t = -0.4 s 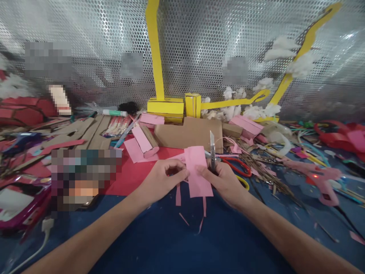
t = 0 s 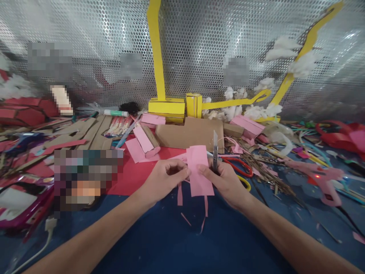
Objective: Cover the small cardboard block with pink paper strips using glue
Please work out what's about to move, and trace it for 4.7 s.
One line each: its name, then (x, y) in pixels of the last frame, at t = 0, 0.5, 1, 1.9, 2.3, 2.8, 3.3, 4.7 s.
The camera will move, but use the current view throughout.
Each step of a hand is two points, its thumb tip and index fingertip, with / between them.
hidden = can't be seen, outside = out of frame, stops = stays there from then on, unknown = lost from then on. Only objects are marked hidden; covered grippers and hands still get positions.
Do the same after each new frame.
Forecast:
metal craft knife: (215, 151) (212, 156) (214, 152) (218, 151) (219, 150) (220, 152) (234, 144) (209, 173)
pink paper rectangle: (200, 170) (202, 174) (204, 174) (206, 170) (207, 166) (207, 161) (218, 154) (219, 164)
narrow pink paper strip: hidden hidden hidden (189, 157) (190, 154) (192, 151) (167, 147) (202, 160)
left hand: (192, 170)/(187, 179) (191, 170)/(186, 178) (195, 168)/(187, 177) (194, 168)/(189, 175) (197, 175)/(192, 182) (192, 166)/(187, 175) (182, 155)/(181, 163) (159, 138)/(151, 133)
right hand: (200, 167)/(199, 175) (197, 171)/(196, 176) (199, 170)/(195, 173) (201, 168)/(198, 173) (202, 168)/(199, 170) (202, 166)/(206, 174) (214, 154)/(221, 170) (205, 166)/(206, 176)

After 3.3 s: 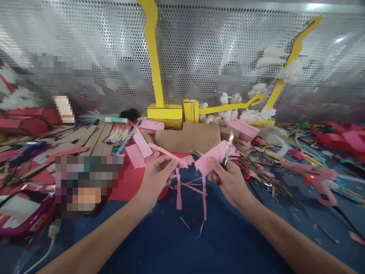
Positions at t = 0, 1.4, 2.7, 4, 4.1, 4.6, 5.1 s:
pink-covered cardboard block: (145, 144) (148, 143) (190, 165) (177, 165) (178, 167) (190, 171) (197, 180)
metal craft knife: (228, 148) (224, 191) stops
pink paper rectangle: (211, 158) (212, 168) (212, 168) (212, 168) (212, 168) hidden hidden
narrow pink paper strip: (165, 152) (199, 164) (198, 173) (223, 189) (219, 192) (212, 194) (208, 176)
left hand: (180, 159)/(179, 167) (158, 144)/(150, 139) (199, 173)/(188, 156) (172, 151)/(187, 158) (174, 153)/(190, 157) (180, 159)/(191, 164) (190, 166)/(201, 170)
right hand: (210, 158)/(218, 173) (202, 170)/(204, 179) (201, 172)/(204, 179) (217, 160)/(216, 165) (215, 162)/(214, 165) (213, 167)/(214, 167) (215, 162)/(218, 166)

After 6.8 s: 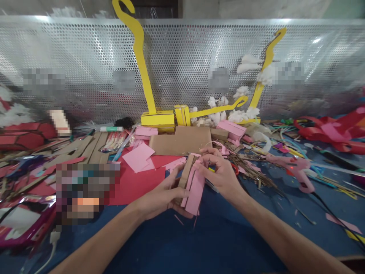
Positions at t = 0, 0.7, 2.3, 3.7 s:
pink-covered cardboard block: (192, 185) (192, 186) (191, 183) (172, 163)
pink hot glue gun: (294, 167) (294, 167) (294, 167) (310, 157)
narrow pink paper strip: (189, 181) (190, 183) (192, 175) (222, 190)
left hand: (191, 195)/(189, 164) (189, 201)/(186, 164) (190, 199)/(189, 166) (165, 160)/(175, 158)
right hand: (197, 164)/(198, 166) (203, 158)/(202, 156) (205, 158)/(207, 159) (305, 167)/(315, 176)

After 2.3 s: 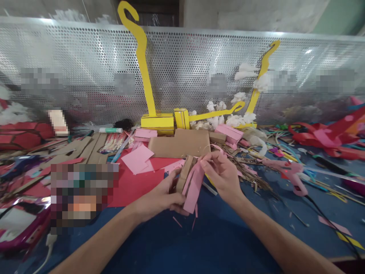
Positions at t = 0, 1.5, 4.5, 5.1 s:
pink-covered cardboard block: (190, 185) (171, 165) hidden hidden
pink hot glue gun: (289, 171) (303, 161) (207, 174) (209, 165)
narrow pink paper strip: (191, 177) (219, 190) stops
left hand: (189, 201)/(188, 168) (165, 162)/(174, 160) unknown
right hand: (204, 160)/(206, 161) (298, 170)/(307, 179) (204, 180)/(223, 189) (207, 174)/(228, 185)

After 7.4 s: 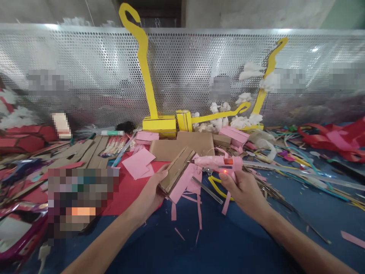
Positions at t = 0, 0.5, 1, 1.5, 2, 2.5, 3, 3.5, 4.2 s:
pink-covered cardboard block: (179, 174) (178, 174) (173, 170) (173, 170) (172, 170) (173, 171) (173, 168) (172, 168) (176, 168)
pink hot glue gun: (223, 164) (225, 160) (275, 145) (302, 172) (297, 173) (297, 177) stops
narrow pink paper strip: (226, 202) (226, 202) (226, 202) (226, 202) (226, 202) (226, 202) (226, 202) (232, 196) (170, 166)
left hand: (171, 169)/(177, 163) (169, 169)/(175, 162) (164, 166)/(171, 160) (164, 168)/(171, 159) (163, 169)/(171, 161) (164, 168)/(172, 162) (164, 168)/(174, 164) (164, 169)/(174, 163) (165, 168)/(168, 153)
right hand: (219, 170)/(237, 187) (223, 167)/(238, 183) (272, 153)/(273, 169) (300, 178)/(306, 190) (297, 181)/(302, 190) (306, 189)/(308, 186) (246, 192)/(243, 184) (238, 179)/(239, 181) (176, 144)/(179, 142)

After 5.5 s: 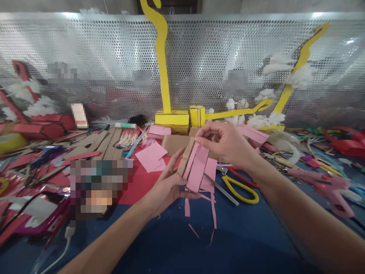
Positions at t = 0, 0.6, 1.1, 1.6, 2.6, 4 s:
left hand: (187, 182)/(184, 149) (187, 181)/(181, 149) (186, 180)/(183, 149) (185, 179)/(182, 149) (184, 167)/(182, 147) (183, 167)/(183, 147)
right hand: (196, 140)/(197, 140) (197, 141)/(198, 141) (198, 140)/(200, 141) (199, 140)/(200, 141) (215, 125)/(210, 126) (210, 140)/(202, 143)

